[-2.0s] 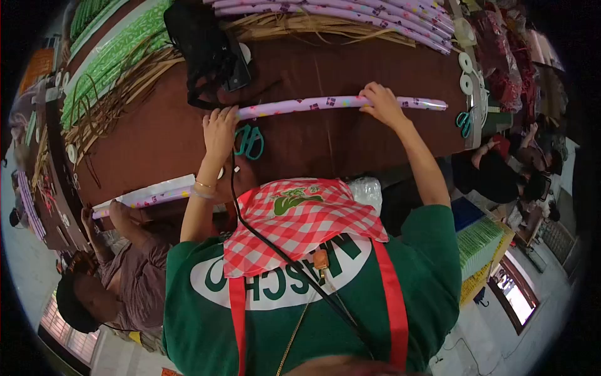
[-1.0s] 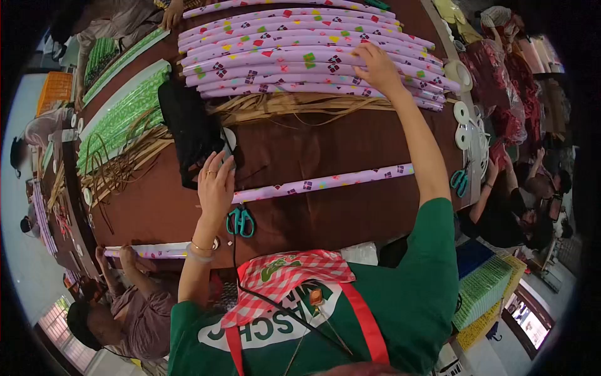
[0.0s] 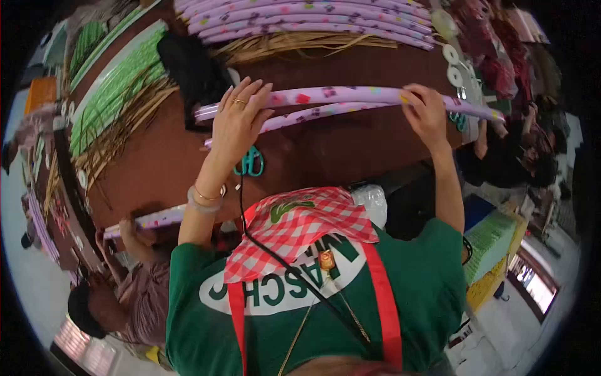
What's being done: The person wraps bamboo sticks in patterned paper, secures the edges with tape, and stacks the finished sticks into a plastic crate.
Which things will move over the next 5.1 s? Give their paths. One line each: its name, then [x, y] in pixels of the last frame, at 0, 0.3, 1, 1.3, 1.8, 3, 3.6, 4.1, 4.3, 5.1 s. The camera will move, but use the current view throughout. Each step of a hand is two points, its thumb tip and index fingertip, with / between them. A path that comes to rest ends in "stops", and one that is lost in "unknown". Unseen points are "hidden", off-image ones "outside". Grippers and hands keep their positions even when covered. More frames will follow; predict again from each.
purple patterned wrapped stick: [346, 94] [361, 145] [316, 125] [314, 127] [348, 118] stops
purple patterned wrapped stick: hidden hidden hidden hidden hidden hidden [298, 10] [307, 8] [339, 22] [344, 96]
teal-handled scissors: [249, 158] [249, 158] [249, 158] [249, 158] [249, 158] [161, 144] [165, 148] stops
left hand: [269, 108]/[270, 86] [213, 164]/[217, 171] [206, 174]/[192, 164] [236, 152]/[234, 136] [253, 186]/[239, 178] [178, 145]/[161, 147] [264, 146]/[259, 120] [261, 144]/[259, 118] [264, 146]/[260, 121] [264, 149]/[262, 117]
right hand: [407, 104]/[404, 91] [407, 150]/[403, 141] [348, 121]/[342, 113] [349, 125]/[344, 111] [336, 125]/[322, 102] [364, 117]/[353, 96] [345, 35]/[342, 21] [342, 16]/[340, 4] [373, 33]/[371, 20] [353, 37]/[354, 28]

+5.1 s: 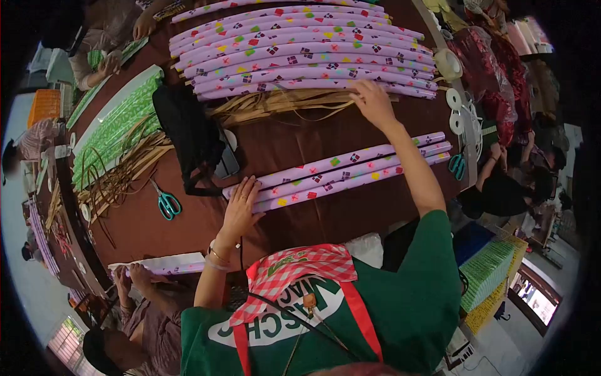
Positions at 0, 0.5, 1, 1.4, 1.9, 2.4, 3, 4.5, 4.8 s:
purple patterned wrapped stick: [315, 73] [321, 73] [380, 158] [366, 188] [351, 190] [348, 186] [334, 184] [462, 206] [528, 232]
left hand: [262, 214]/[258, 184] [269, 175]/[269, 152] [372, 167]/[360, 136] [366, 199]/[351, 173] [353, 200]/[337, 182] [345, 199]/[333, 184] [329, 196]/[314, 178] [372, 172]/[366, 134] [273, 167]/[267, 154]
right hand: [353, 97]/[353, 86] [349, 79]/[347, 64] [395, 167]/[396, 146] [382, 193]/[381, 174] [374, 189]/[365, 174] [363, 188]/[357, 175] [373, 189]/[382, 171] [545, 223]/[545, 194] [508, 174]/[514, 148]

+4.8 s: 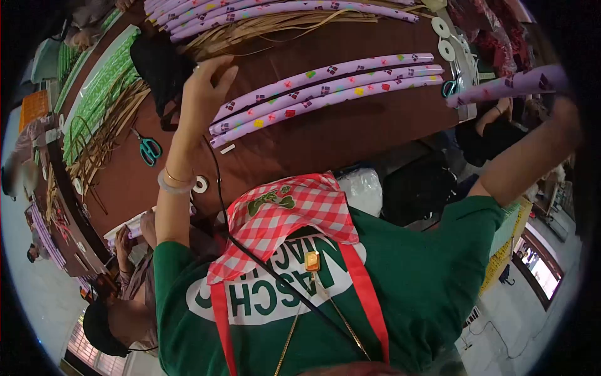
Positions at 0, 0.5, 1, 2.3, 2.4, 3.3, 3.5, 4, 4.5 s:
purple patterned wrapped stick: [325, 88] [325, 88] [325, 88] [312, 101] [325, 99] [356, 194] [311, 227] [275, 233] [257, 262]
purple patterned wrapped stick: [328, 100] [328, 100] [328, 100] [315, 110] [329, 108] [360, 200] [319, 229] [288, 233] [271, 262]
purple patterned wrapped stick: [321, 73] [321, 73] [321, 73] [309, 82] [322, 77] [359, 172] [318, 204] [280, 215] [259, 250]
purple patterned wrapped stick: [545, 79] [319, 56] [295, 67] [290, 83] [301, 81] [330, 192] [283, 232] [250, 240] [239, 264]
left hand: [235, 69]/[229, 60] [208, 162]/[200, 163] [180, 187]/[187, 182] [276, 104]/[283, 102] [290, 100]/[298, 99] [351, 210]/[372, 212] [271, 249]/[293, 239] [248, 271]/[255, 262] [244, 301]/[248, 294]
right hand: [498, 36]/[497, 15] [327, 66]/[317, 48] [296, 74]/[287, 62] [320, 100]/[311, 96] [337, 102]/[330, 96] [360, 241]/[367, 223] [309, 250]/[321, 238] [248, 261]/[265, 251] [240, 291]/[252, 279]

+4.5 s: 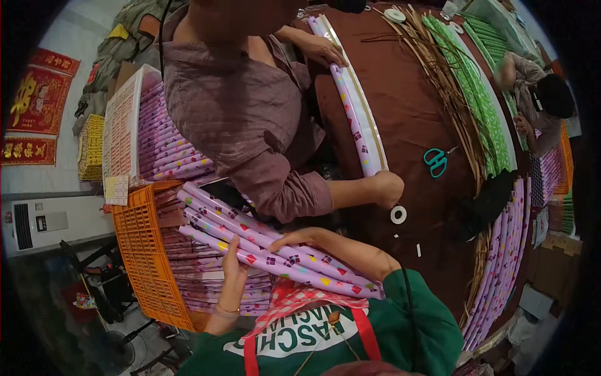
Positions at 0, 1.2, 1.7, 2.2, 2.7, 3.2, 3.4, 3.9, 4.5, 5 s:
purple patterned wrapped stick: [293, 258] [306, 262] [308, 264] [313, 276] [350, 280] [362, 275] [356, 277] [320, 272] [331, 266] [327, 264]
purple patterned wrapped stick: [286, 269] [301, 274] [302, 274] [311, 284] [350, 288] [359, 282] [354, 286] [316, 280] [330, 275] [324, 272]
purple patterned wrapped stick: [296, 251] [310, 256] [313, 258] [318, 270] [358, 272] [368, 268] [361, 270] [322, 265] [333, 260] [331, 258]
purple patterned wrapped stick: [300, 244] [314, 251] [317, 253] [323, 263] [366, 263] [374, 261] [366, 264] [323, 259] [338, 255] [334, 254]
left hand: [235, 236]/[238, 235] [255, 245]/[257, 241] [259, 243]/[262, 240] [262, 244]/[265, 242] [313, 249]/[319, 249] [327, 249]/[333, 245] [310, 257]/[315, 252] [271, 256]/[274, 252] [289, 253]/[294, 249] [276, 250]/[284, 244]
right hand: [270, 250]/[273, 253] [289, 258]/[287, 262] [293, 257]/[291, 260] [295, 260]/[295, 259] [350, 269]/[338, 250] [360, 270]/[353, 261] [339, 270]/[336, 270] [303, 270]/[304, 258] [323, 264]/[326, 254] [316, 264]/[314, 256]

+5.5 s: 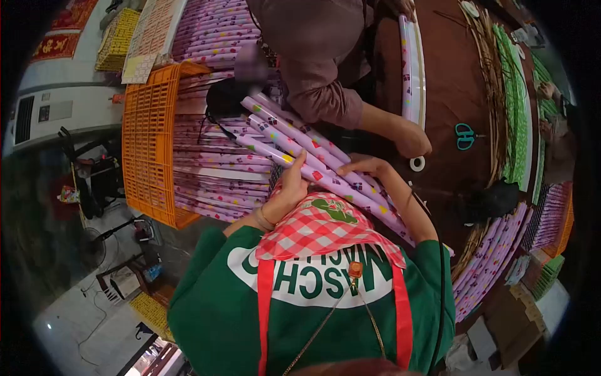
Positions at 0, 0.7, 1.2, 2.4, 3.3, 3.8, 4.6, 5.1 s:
purple patterned wrapped stick: [333, 175] [247, 121] [242, 63] hidden hidden hidden hidden hidden
purple patterned wrapped stick: [329, 182] [240, 130] [231, 69] [210, 60] [207, 52] stops
purple patterned wrapped stick: [338, 167] [244, 106] [236, 51] [211, 47] [215, 42] stops
purple patterned wrapped stick: [344, 161] [250, 97] [242, 45] [217, 38] [220, 34] stops
left hand: [302, 150]/[310, 148] [198, 91]/[207, 85] [207, 38]/[212, 39] [195, 37]/[196, 35] [227, 30]/[225, 31] [217, 26]/[217, 26] [216, 29]/[216, 24] [212, 31]/[211, 23]
right hand: [339, 175]/[333, 171] [230, 107]/[240, 94] [217, 45]/[229, 47] [217, 27]/[224, 23] [267, 45]/[268, 46] [254, 28]/[258, 25] [259, 26]/[268, 22] [261, 22]/[269, 16]

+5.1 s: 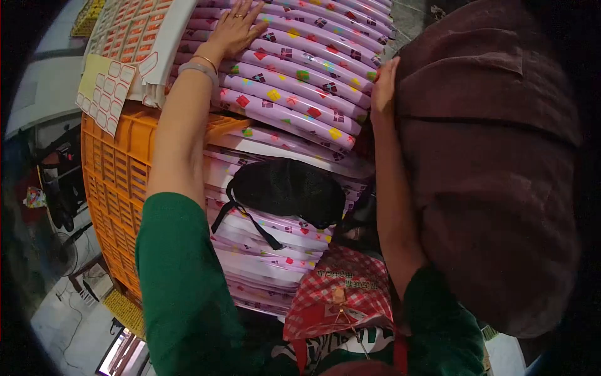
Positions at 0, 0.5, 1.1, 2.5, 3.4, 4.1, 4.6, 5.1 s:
purple patterned wrapped stick: hidden hidden hidden [441, 357] outside [482, 335] [474, 344] [459, 354]
left hand: [267, 28]/[268, 10] [274, 40]/[274, 14] [327, 211]/[324, 172] [441, 320]/[441, 313] [476, 324]/[477, 319] [505, 311]/[504, 305] [499, 318]/[495, 316] [498, 320]/[497, 314]
right hand: [377, 64]/[386, 54] [406, 86]/[391, 78] [376, 184]/[373, 164] [443, 355]/[443, 354] outside [479, 329]/[491, 326] [470, 341]/[482, 338] [451, 351]/[462, 350]

